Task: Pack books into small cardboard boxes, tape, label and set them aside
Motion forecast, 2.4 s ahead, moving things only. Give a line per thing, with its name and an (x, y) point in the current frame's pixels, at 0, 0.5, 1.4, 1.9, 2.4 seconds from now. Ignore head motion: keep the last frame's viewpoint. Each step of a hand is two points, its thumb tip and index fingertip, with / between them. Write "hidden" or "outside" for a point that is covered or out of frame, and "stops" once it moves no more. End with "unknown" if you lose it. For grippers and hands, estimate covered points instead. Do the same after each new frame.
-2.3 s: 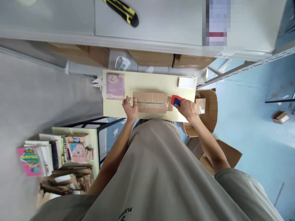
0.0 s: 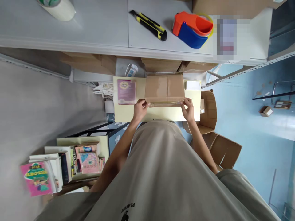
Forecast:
small brown cardboard box: (165, 90) (159, 96) stops
left hand: (149, 104)/(149, 103) (144, 106)/(146, 103) (146, 106)/(142, 99) (152, 103)/(152, 99) (151, 111)/(153, 108)
right hand: (181, 102)/(180, 98) (175, 102)/(174, 99) (176, 103)/(176, 102) (169, 96)/(164, 90) (171, 82)/(168, 79)

